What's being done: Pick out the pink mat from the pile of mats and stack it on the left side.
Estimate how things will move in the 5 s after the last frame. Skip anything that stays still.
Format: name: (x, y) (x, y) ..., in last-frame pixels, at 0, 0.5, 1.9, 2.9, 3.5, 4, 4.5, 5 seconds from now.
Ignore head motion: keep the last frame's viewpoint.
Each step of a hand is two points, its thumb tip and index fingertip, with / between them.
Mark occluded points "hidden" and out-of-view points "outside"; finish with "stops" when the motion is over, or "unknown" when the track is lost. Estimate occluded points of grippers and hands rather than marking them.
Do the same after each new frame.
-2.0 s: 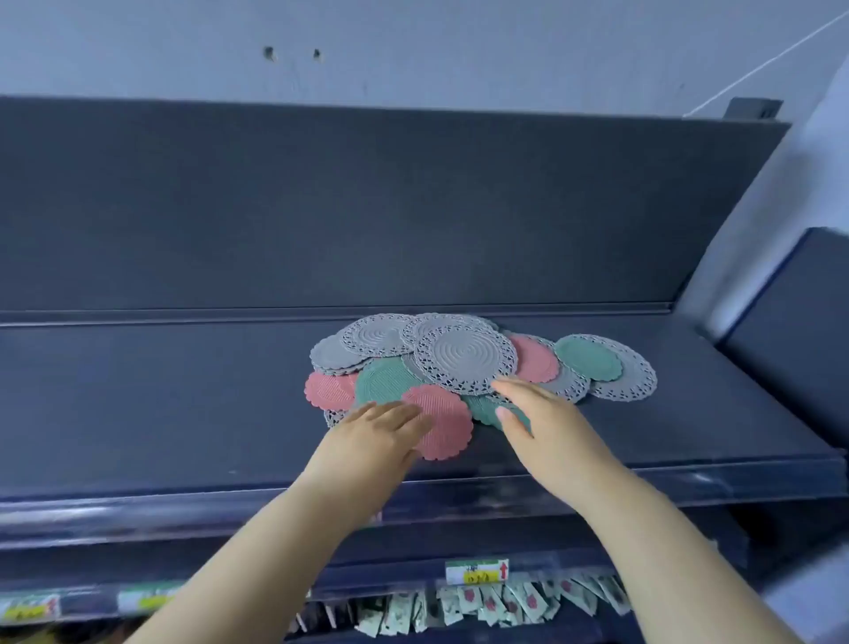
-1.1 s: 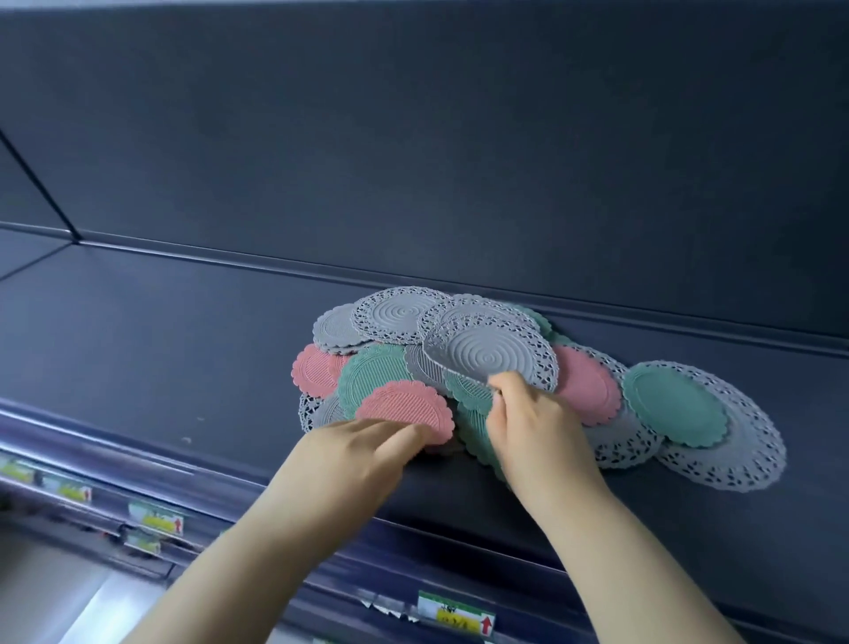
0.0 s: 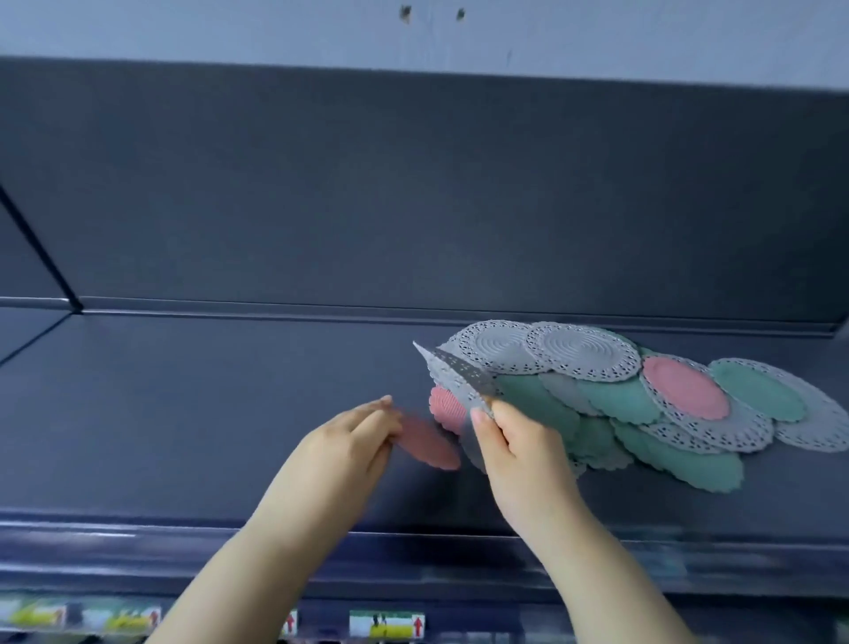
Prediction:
small pink scalloped mat: (424, 441) (272, 404) (102, 342) stops
large gray lace-edged mat: (459, 380) (424, 401) (308, 442) stops
small green scalloped mat: (533, 409) (533, 409) (533, 409) (533, 409) (533, 409) (533, 409) (530, 401) (464, 350)
large gray lace-edged mat: (582, 351) (582, 351) (582, 351) (582, 351) (582, 351) (582, 351) (580, 347) (530, 323)
left hand: (377, 443)/(392, 436) (245, 428)/(250, 414) (66, 362)/(100, 362) (239, 388)/(256, 385) (549, 447)/(540, 434) (572, 426)/(561, 391) (540, 416)/(539, 404) (430, 370)/(454, 339)
right hand: (478, 408)/(483, 448) (422, 424)/(428, 458) (78, 398)/(127, 368) (276, 378)/(290, 347) (624, 421)/(611, 383) (588, 377)/(580, 355) (613, 377)/(589, 356) (560, 326)/(566, 335)

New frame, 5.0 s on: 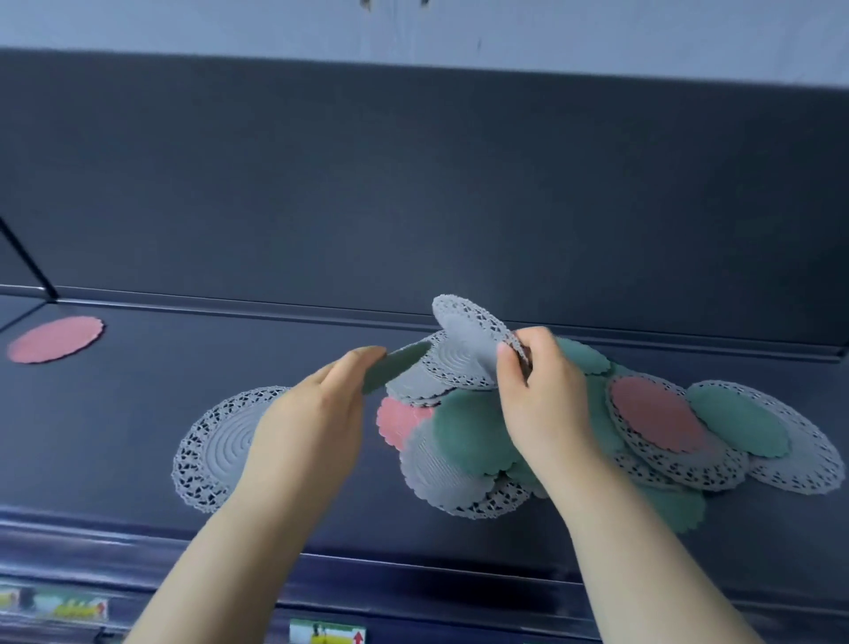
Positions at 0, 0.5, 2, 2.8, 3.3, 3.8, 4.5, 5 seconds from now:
small green scalloped mat: (394, 365) (115, 358) (154, 347) stops
large gray lace-edged mat: (480, 336) (234, 410) (246, 441) stops
left hand: (352, 386)/(382, 353) (45, 386)/(80, 355) (124, 359)/(159, 352) (92, 402)/(128, 393) (343, 521)/(364, 492) (416, 456)/(428, 439) (569, 428)/(554, 413) (616, 450)/(577, 414)
right hand: (505, 342)/(510, 353) (205, 417)/(202, 424) (116, 338)/(143, 320) (119, 387)/(152, 347) (404, 512)/(416, 454) (487, 471)/(493, 423) (616, 401)/(634, 368) (620, 401)/(631, 368)

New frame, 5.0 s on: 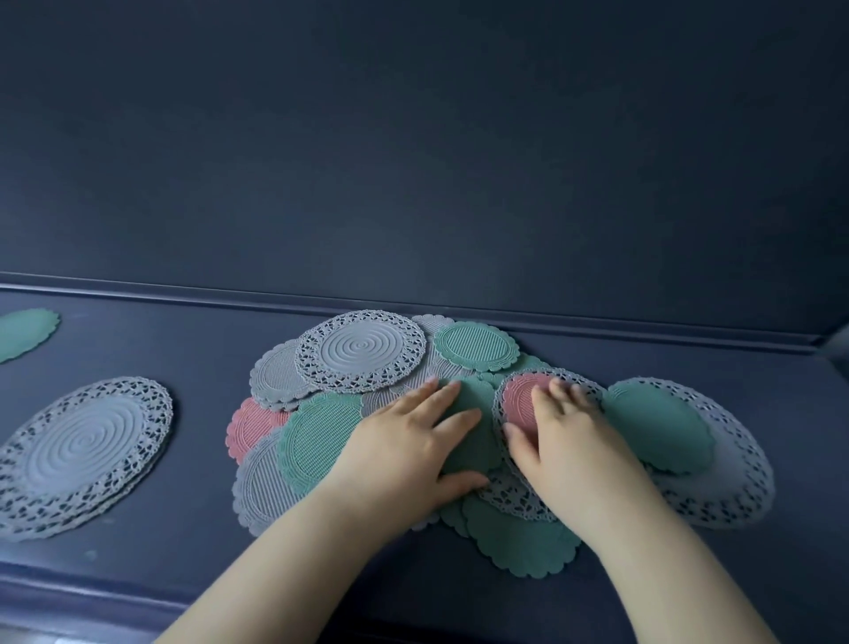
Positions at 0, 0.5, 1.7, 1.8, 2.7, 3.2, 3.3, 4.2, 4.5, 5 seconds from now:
small green scalloped mat: (464, 425) (439, 399) (161, 399) (168, 406) outside (19, 336) stops
small pink scalloped mat: (539, 405) (538, 399) (263, 388) (273, 396) (60, 354) outside outside outside stops
left hand: (484, 475)/(465, 423) (399, 423)/(412, 407) (108, 423)/(128, 403) (118, 428)/(138, 411) outside outside/(13, 342) outside outside outside outside
right hand: (505, 413)/(536, 368) (530, 407)/(531, 385) (281, 367)/(233, 358) (291, 381)/(259, 359) (36, 348)/outside outside outside outside outside outside

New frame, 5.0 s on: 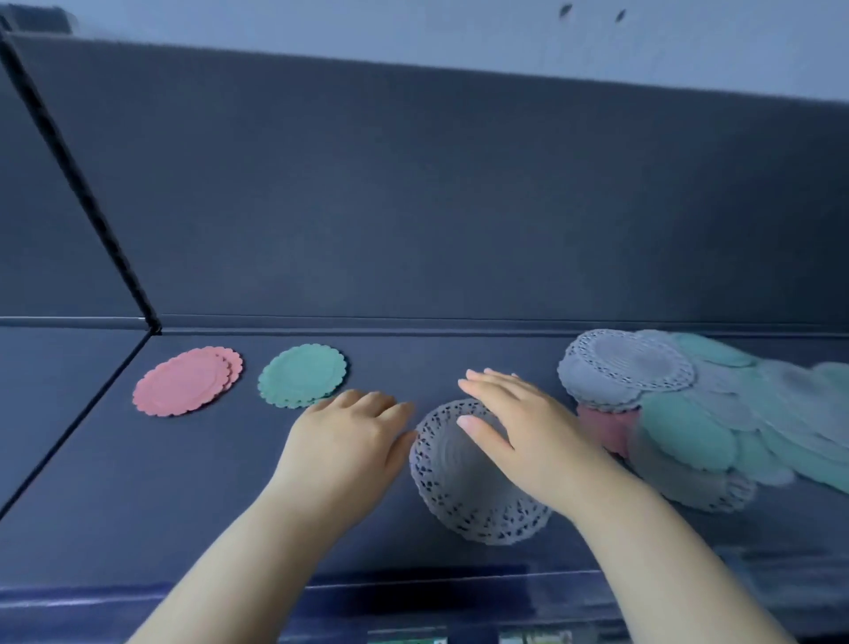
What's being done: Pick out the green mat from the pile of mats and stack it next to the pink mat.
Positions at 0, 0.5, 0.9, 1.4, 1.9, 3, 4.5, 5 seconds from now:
small gray scalloped mat: (597, 378) (597, 378) (597, 378) (597, 378) (633, 392) (579, 444) (435, 366) (423, 368)
small gray scalloped mat: (720, 408) (720, 408) (720, 408) (720, 408) (707, 399) (668, 416) (503, 306) (409, 356)
left hand: (406, 429)/(401, 425) (765, 493)/(733, 482) (685, 435)/(665, 433) (616, 411)/(606, 394) (660, 430)/(636, 436) (607, 485)/(582, 453) (407, 379)/(437, 368) (326, 377)/(346, 376)
right hand: (459, 411)/(449, 367) (837, 486)/(801, 436) (777, 426)/(747, 400) (743, 411)/(719, 388) (741, 443)/(746, 423) (720, 394)/(716, 384) (543, 291)/(529, 276) (400, 364)/(385, 346)

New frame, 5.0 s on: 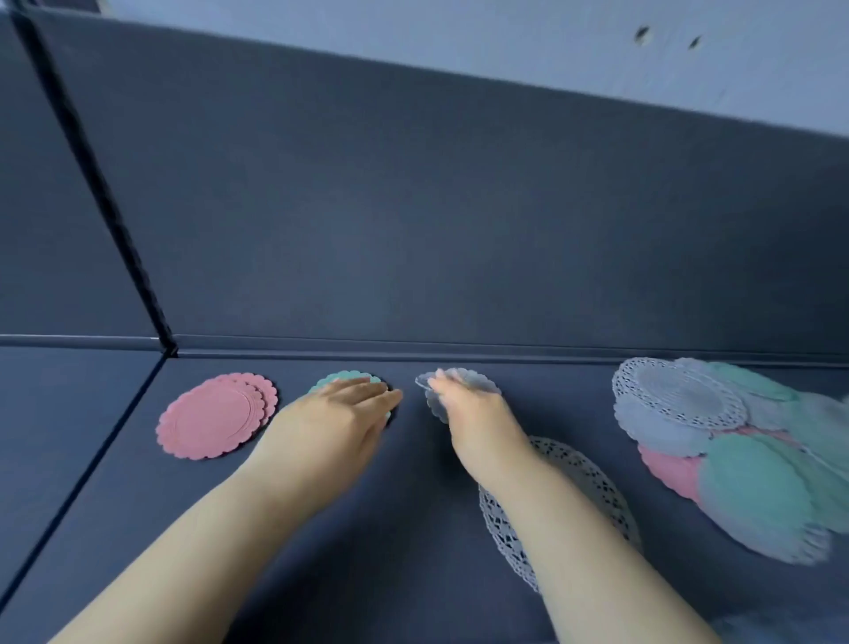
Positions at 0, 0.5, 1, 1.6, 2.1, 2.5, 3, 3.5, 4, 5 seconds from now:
small gray scalloped mat: (448, 385) (451, 400) stops
small green scalloped mat: (756, 482) (756, 482) (756, 482) (756, 482) (756, 482) (756, 482) (756, 482) (788, 461) (796, 450) (463, 560)
large gray lace-edged mat: (847, 437) (847, 437) (847, 437) (847, 437) (847, 437) (847, 437) (847, 437) (846, 427) (824, 401) (538, 504)
left hand: (381, 417)/(394, 413) (333, 451)/(351, 443) (372, 500)/(380, 472) outside (848, 639)/(801, 590) (776, 520)/(744, 498) (829, 514)/(738, 481) (835, 492)/(782, 490) (810, 476)/(773, 449) (444, 585)/(432, 545)
right hand: (446, 396)/(426, 375) (409, 430)/(423, 389) (395, 492)/(399, 418) outside outside outside/(842, 511) outside outside outside (516, 561)/(492, 512)

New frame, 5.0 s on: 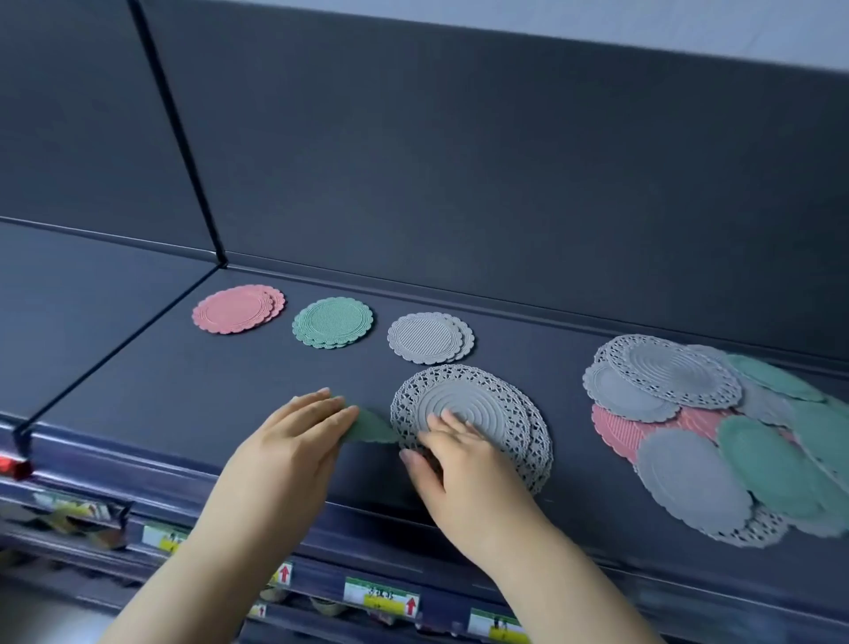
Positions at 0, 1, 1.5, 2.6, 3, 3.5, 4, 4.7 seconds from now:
small green scalloped mat: (361, 425) (324, 303) (336, 317) stops
left hand: (332, 430)/(345, 414) (285, 313)/(310, 307) (332, 328)/(328, 337) (601, 546)/(576, 509) (578, 517)/(562, 482) (639, 470)/(626, 446) outside/(812, 464) (831, 557)/(806, 507)
right hand: (405, 439)/(411, 411) (369, 329)/(398, 357) (349, 321)/(362, 348) (652, 560)/(646, 501) (647, 540)/(641, 492) (725, 487)/(723, 448) outside outside/(824, 432)

